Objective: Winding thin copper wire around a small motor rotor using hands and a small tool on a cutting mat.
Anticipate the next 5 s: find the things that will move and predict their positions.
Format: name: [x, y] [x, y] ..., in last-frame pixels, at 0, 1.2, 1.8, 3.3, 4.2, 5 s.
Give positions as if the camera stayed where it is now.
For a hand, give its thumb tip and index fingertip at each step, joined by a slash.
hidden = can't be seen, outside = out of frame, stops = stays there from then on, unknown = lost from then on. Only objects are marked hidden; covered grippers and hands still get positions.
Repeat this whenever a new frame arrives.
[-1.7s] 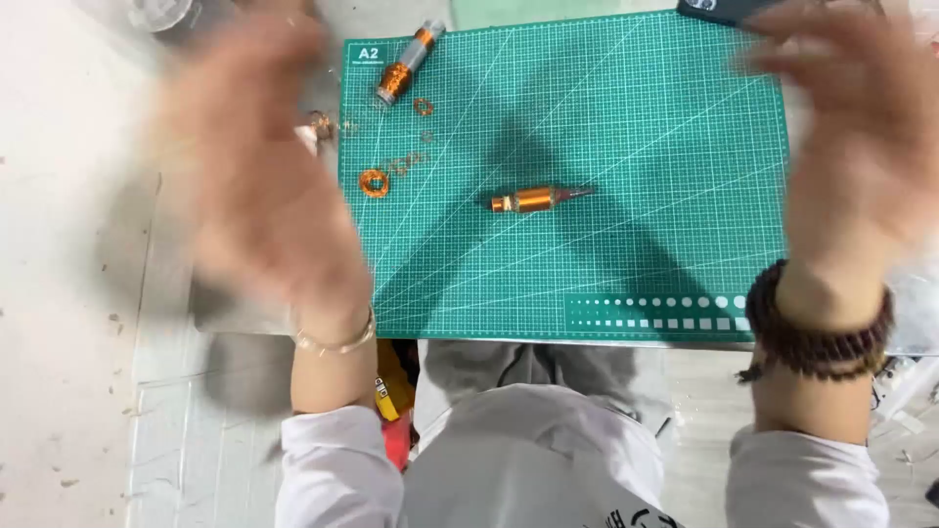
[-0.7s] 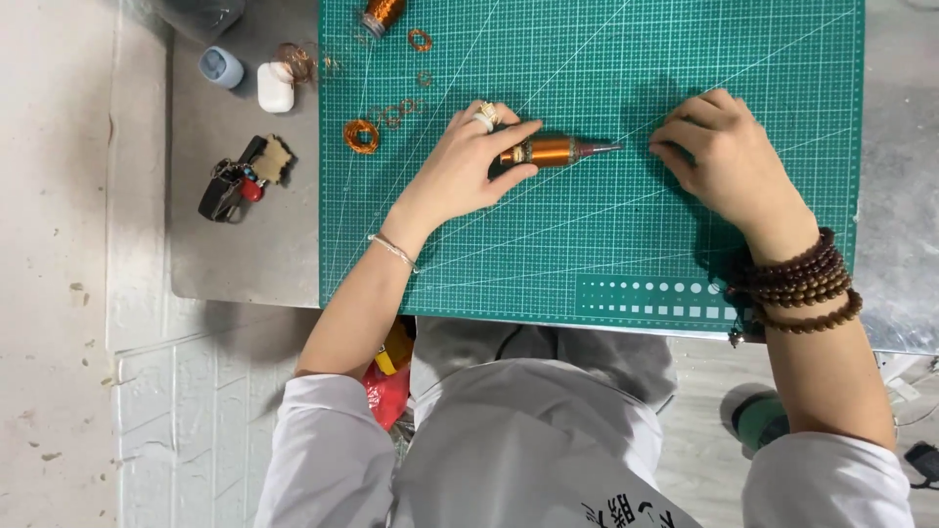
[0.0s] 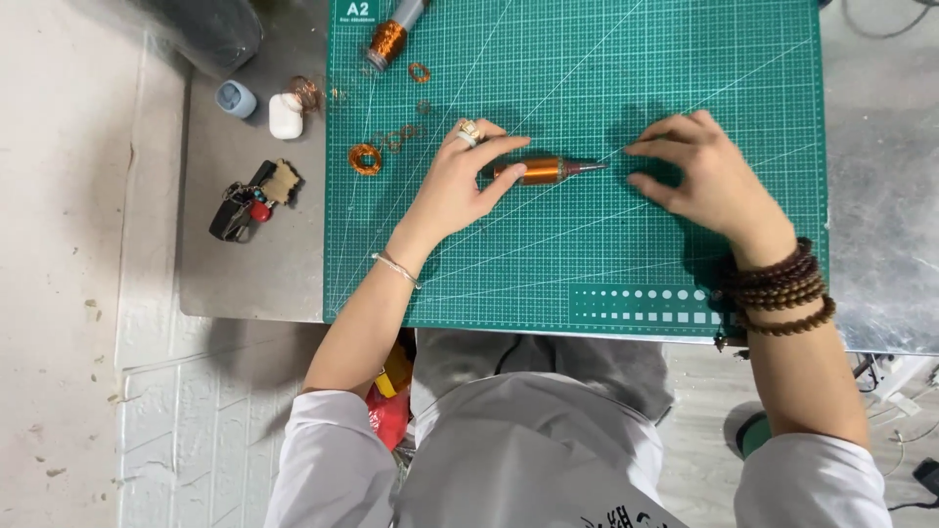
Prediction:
thin copper wire strand: hidden [617, 115] [595, 160] hidden hidden hidden
left hand: [522, 169]/[528, 140] [521, 108]/[526, 104] [575, 159]/[578, 154] [514, 189]/[518, 164] [520, 195]/[523, 168] [520, 197]/[526, 170]
right hand: [632, 187]/[626, 155] [688, 122]/[685, 135] [617, 158]/[606, 164] [580, 177]/[576, 184] [586, 181]/[582, 174] [578, 191]/[580, 183]

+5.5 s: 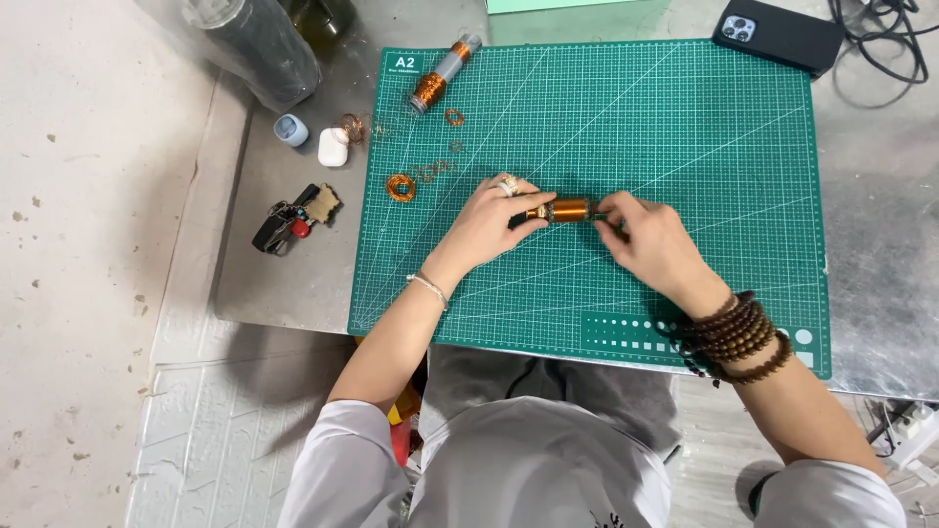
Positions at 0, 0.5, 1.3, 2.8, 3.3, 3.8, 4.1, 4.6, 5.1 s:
left hand: [546, 224]/[550, 201] [546, 216]/[550, 212] [550, 216]/[547, 217] [405, 142]/[411, 142] [529, 129]/[534, 130] [626, 135]/[628, 140] [665, 156]/[669, 161] [697, 147]/[700, 153] [643, 114]/[643, 122]
right hand: [602, 225]/[599, 211] [600, 216]/[597, 209] [599, 220]/[595, 209] [622, 212]/[617, 212] [604, 218]/[602, 213] [604, 216]/[603, 215] [612, 219]/[621, 227] [615, 221]/[616, 215] [607, 219]/[611, 229]

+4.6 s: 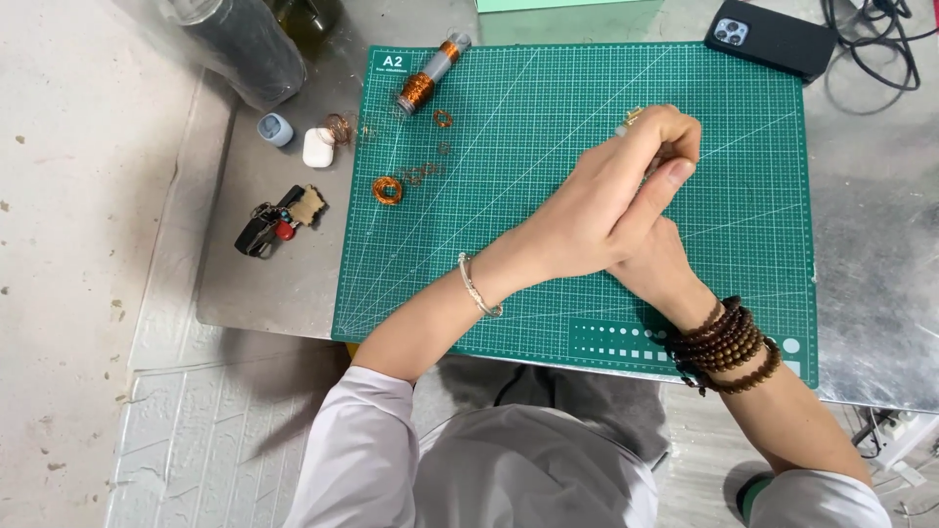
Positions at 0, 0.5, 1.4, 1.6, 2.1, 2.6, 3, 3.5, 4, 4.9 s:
left hand: [684, 164]/[687, 168] [628, 129]/[629, 136] [608, 111]/[615, 117] [600, 113]/[605, 115] [625, 120]/[632, 131] [682, 153]/[691, 151] [757, 208]/[756, 210] [806, 208]/[808, 212] [752, 226]/[775, 206] [576, 231]/[575, 215]
right hand: [605, 227]/[605, 222] [596, 226]/[601, 237] [601, 225]/[597, 227] [595, 224]/[593, 227] [594, 223]/[597, 235] [605, 227]/[607, 237] [588, 223]/[585, 229] [572, 239]/[563, 239] [584, 229]/[580, 228] [595, 212]/[584, 218]

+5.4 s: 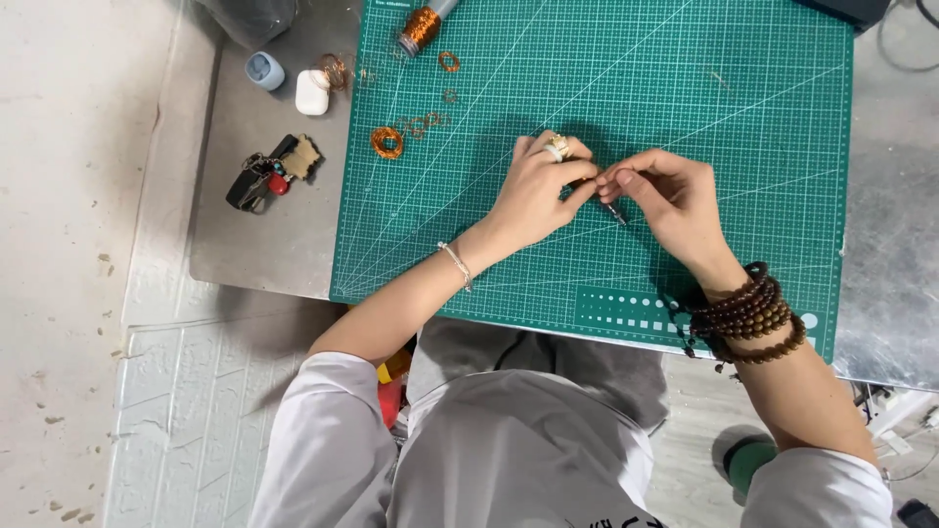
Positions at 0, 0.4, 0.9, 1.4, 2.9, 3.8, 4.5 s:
copper-wound motor rotor with pointed shaft: [590, 180] [578, 171] [574, 170] [573, 171] [580, 194] [587, 194] [578, 207]
left hand: [595, 184]/[594, 183] [578, 177]/[580, 180] [570, 174]/[572, 176] [569, 177]/[573, 177] [571, 183]/[568, 187] [593, 204]/[596, 168] [576, 213]/[580, 203]
right hand: [616, 170]/[604, 180] [621, 178]/[617, 183] [617, 226]/[611, 251] [597, 194]/[566, 195] [620, 250]/[625, 273] [621, 250]/[626, 280] [617, 237]/[644, 279]

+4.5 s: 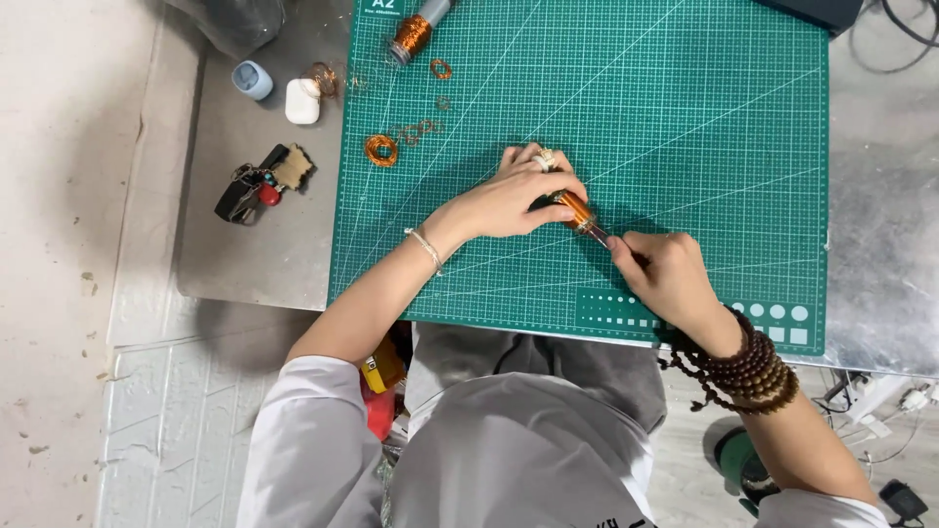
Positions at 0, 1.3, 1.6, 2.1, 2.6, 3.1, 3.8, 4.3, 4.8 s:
thin copper wire strand: hidden hidden hidden hidden hidden hidden [709, 239] [749, 244] hidden
right hand: [615, 239]/[642, 278] [593, 226]/[613, 252] [595, 224]/[615, 256] [599, 225]/[614, 255] [605, 222]/[612, 252] [664, 243]/[652, 264] [752, 241]/[771, 288] [800, 250]/[802, 287] [756, 200]/[743, 190]

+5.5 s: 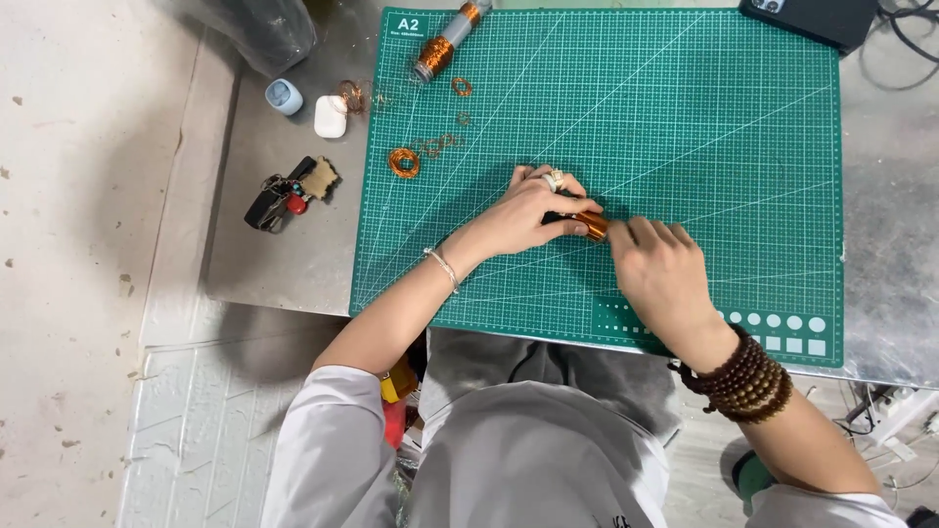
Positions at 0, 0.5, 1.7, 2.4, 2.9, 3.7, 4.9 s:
thin copper wire strand: hidden hidden [745, 247] hidden hidden [619, 236] hidden
left hand: [586, 234]/[592, 209] [582, 229]/[597, 212] [584, 226]/[599, 210] [586, 229]/[602, 207] [584, 234]/[591, 207] [616, 245]/[616, 236] [592, 207]/[596, 194]
right hand: [627, 232]/[618, 233] [684, 221]/[678, 233] [802, 257]/[794, 262] [736, 249]/[739, 259] [633, 242]/[635, 236] [620, 241]/[624, 234] [629, 229]/[632, 227]

